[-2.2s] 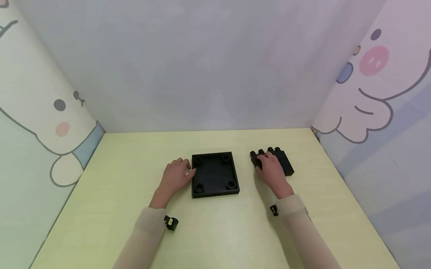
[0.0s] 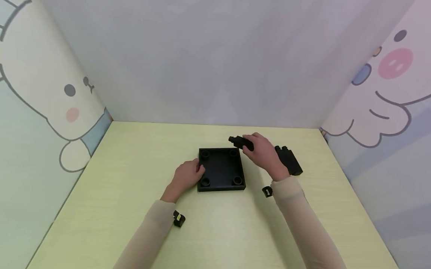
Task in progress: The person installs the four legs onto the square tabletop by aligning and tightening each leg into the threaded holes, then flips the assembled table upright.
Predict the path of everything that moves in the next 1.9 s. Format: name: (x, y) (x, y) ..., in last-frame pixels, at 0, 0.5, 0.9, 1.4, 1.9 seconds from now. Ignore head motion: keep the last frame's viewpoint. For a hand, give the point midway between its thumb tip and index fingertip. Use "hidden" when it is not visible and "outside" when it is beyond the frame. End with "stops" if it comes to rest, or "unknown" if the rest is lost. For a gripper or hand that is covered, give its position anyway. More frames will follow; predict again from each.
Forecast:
black square table leg with threaded tip: (242, 143) (236, 140) (231, 141) (224, 142) (219, 144)
right hand: (244, 142) (238, 140) (232, 141) (224, 140) (218, 142)

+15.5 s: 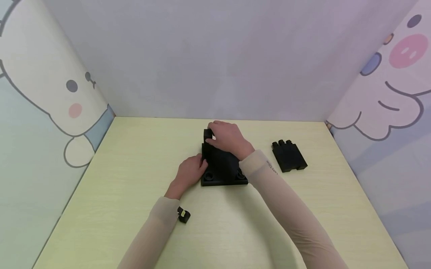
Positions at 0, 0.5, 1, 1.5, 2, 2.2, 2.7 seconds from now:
right hand: (208, 137) (208, 136) (210, 136) (228, 137) (249, 144) (257, 148) (273, 153)

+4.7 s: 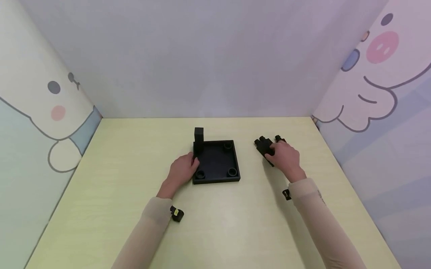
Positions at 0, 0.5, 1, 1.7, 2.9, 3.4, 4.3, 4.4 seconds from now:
black square table leg with threaded tip: (263, 151) (262, 150) (261, 152) (263, 152) (258, 136) (246, 131) (231, 131) (230, 133)
right hand: (270, 153) (267, 154) (270, 156) (272, 159) (261, 134) (247, 126) (231, 125) (231, 126)

